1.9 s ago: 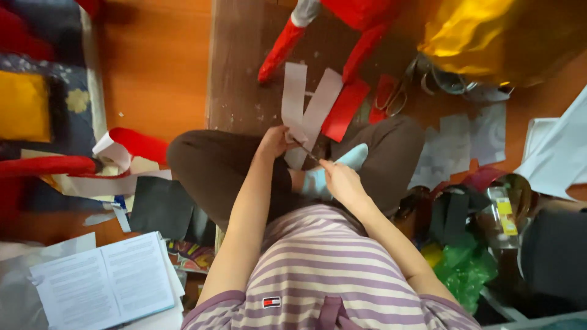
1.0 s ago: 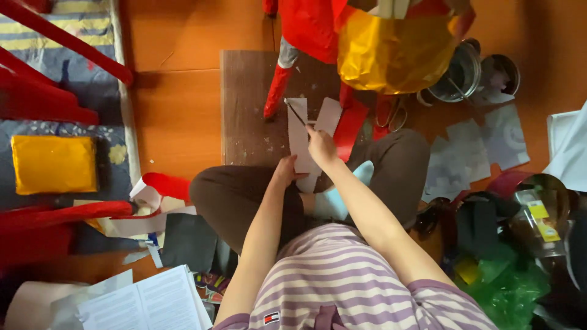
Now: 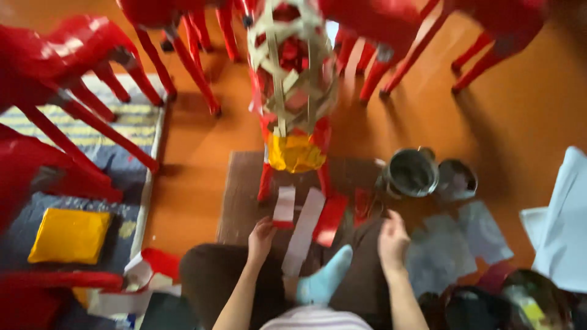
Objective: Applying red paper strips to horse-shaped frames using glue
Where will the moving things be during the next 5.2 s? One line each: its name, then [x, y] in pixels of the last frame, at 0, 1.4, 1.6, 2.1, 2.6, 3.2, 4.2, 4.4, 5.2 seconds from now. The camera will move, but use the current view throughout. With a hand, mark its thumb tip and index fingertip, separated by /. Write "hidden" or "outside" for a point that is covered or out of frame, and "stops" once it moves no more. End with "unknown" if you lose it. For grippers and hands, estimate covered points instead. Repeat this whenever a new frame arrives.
red paper strip with white back: [284, 207] outside outside outside outside outside hidden hidden hidden
left hand: [277, 228]/[274, 223] outside [201, 9]/outside [252, 51]/[253, 50] [243, 51]/[247, 42] [257, 69]/[263, 56] [239, 107]/[256, 67] [260, 139]/[249, 116] [289, 179]/[283, 164]
right hand: [386, 223]/[388, 211] outside [362, 4]/outside [347, 48]/[331, 36] [344, 55]/[331, 46] [329, 69]/[323, 60] [353, 142]/[354, 119] [371, 96]/[364, 72] [359, 101]/[359, 95]

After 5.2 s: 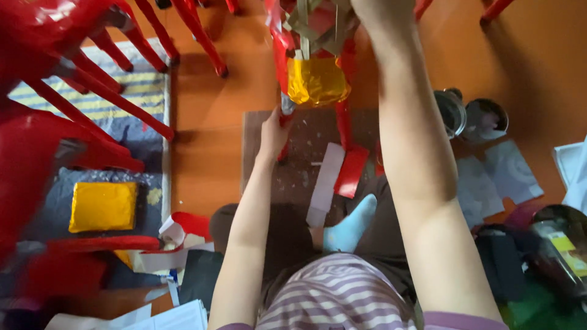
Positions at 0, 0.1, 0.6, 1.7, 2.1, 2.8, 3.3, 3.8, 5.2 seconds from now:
red paper strip with white back: [326, 184] [326, 184] [326, 184] [299, 177] [291, 182] [288, 181] [290, 183] [289, 192] [283, 240]
thin glue brush: hidden hidden [438, 129] [338, 160] [301, 171] [331, 221] [312, 178] [306, 180] hidden
left hand: [292, 120]/[284, 105] [294, 127]/[277, 107] [323, 204]/[303, 196] [307, 204]/[303, 201] [309, 206]/[304, 204] [301, 202]/[305, 204] [300, 201]/[305, 204] [300, 212]/[296, 205] [294, 206]/[295, 201]
right hand: [358, 4]/outside [369, 22]/[369, 17] [422, 139]/[434, 136] [375, 194]/[365, 190] [320, 185]/[311, 178] [343, 236]/[335, 230] [328, 197]/[320, 189] [314, 189]/[316, 188] [352, 178]/[351, 161]

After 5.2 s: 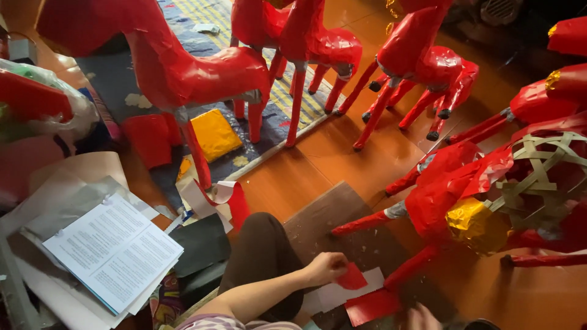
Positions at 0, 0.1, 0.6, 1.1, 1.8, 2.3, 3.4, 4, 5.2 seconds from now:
red paper strip with white back: [351, 277] [356, 290] [377, 276] [430, 263] [484, 256] [482, 253] [508, 109] [503, 109] [507, 116]
left hand: [344, 270]/[347, 268] [351, 275]/[355, 274] [343, 269]/[341, 258] [368, 227]/[371, 223] [403, 207]/[403, 206] [404, 205]/[405, 204] [487, 78]/[521, 85] [454, 114]/[491, 114] [485, 165]/[502, 167]
right hand: [397, 303]/[406, 292] [380, 297]/[389, 285] [417, 294]/[418, 289] outside/[527, 324] outside outside outside outside [585, 245]/outside

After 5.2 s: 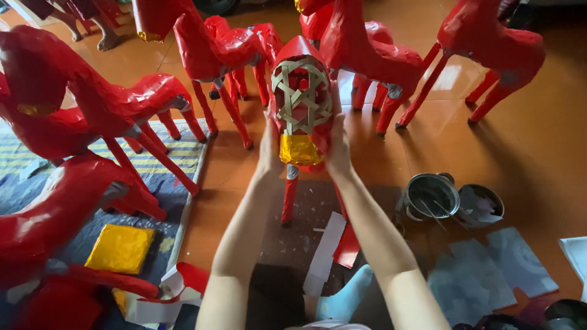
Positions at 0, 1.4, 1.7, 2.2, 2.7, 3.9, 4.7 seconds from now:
red paper strip with white back: [299, 47] hidden hidden hidden [313, 42] stops
red paper strip with white back: [325, 253] [325, 253] [325, 253] [325, 253] [336, 254] [313, 245] [304, 233]
thin glue brush: [433, 217] [433, 217] [433, 217] [428, 211] [425, 206] [311, 228] [313, 265]
left hand: [264, 108]/[285, 96] [283, 99]/[268, 87] [253, 179]/[256, 174] [330, 288]/[316, 272] [329, 276]/[325, 263] [313, 267]/[312, 274] [307, 257]/[304, 258]
right hand: [348, 105]/[339, 79] [333, 89]/[341, 60] [365, 183]/[362, 175] [421, 219]/[429, 218] [422, 227]/[422, 227] [332, 244]/[326, 238] [338, 285]/[333, 279]

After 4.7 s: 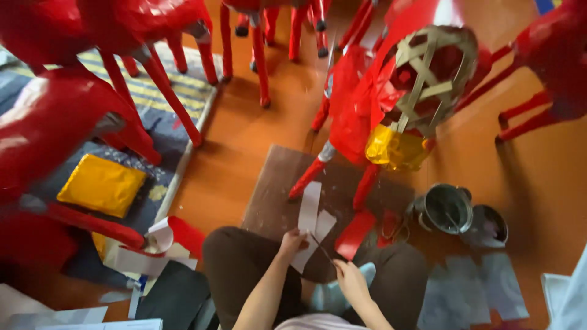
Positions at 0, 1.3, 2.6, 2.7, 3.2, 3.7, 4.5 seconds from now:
red paper strip with white back: [309, 209] [313, 211] [315, 219] [316, 214] [322, 206] [333, 230] [354, 203]
thin glue brush: [322, 248] hidden hidden [324, 206] [450, 221] [457, 225] [481, 239]
left hand: [308, 233]/[305, 235] [309, 234]/[311, 235] [312, 243]/[308, 235] [318, 241]/[313, 239] [318, 227]/[319, 226] [331, 230]/[335, 227] [306, 208]/[309, 207]
right hand: [337, 269]/[332, 262] [352, 279]/[345, 271] [340, 226]/[336, 218] [334, 225]/[330, 219] [447, 240]/[450, 237] [389, 222]/[385, 210] [418, 215]/[407, 214]

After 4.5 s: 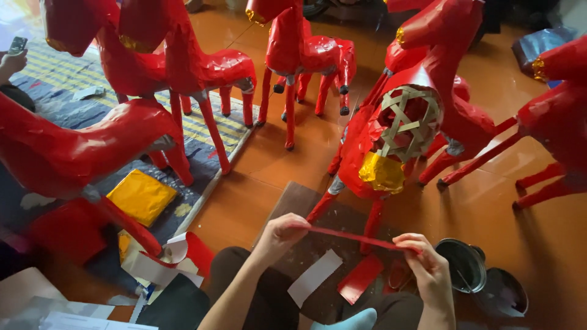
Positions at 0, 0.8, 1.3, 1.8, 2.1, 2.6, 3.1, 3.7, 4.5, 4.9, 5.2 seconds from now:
red paper strip with white back: [353, 237] [375, 225] [373, 221] [373, 221] [374, 220] [423, 139] [416, 83] [411, 86] [404, 85] stops
left hand: [307, 231]/[310, 230] [309, 213]/[312, 213] [306, 210]/[309, 213] [305, 212]/[307, 214] [306, 210]/[308, 212] [329, 125]/[331, 121] [340, 67]/[360, 53] [341, 98]/[354, 71] [356, 104]/[371, 82] [367, 109]/[372, 88] [368, 118]/[371, 95]
right hand: [406, 250]/[396, 248] [440, 240]/[441, 240] [437, 234]/[437, 234] [437, 236]/[438, 235] [441, 235]/[437, 236] [516, 156]/[517, 170] [490, 91]/[494, 118] [457, 110]/[450, 129] [435, 113]/[421, 137] [439, 110]/[455, 95] [435, 119]/[427, 107]

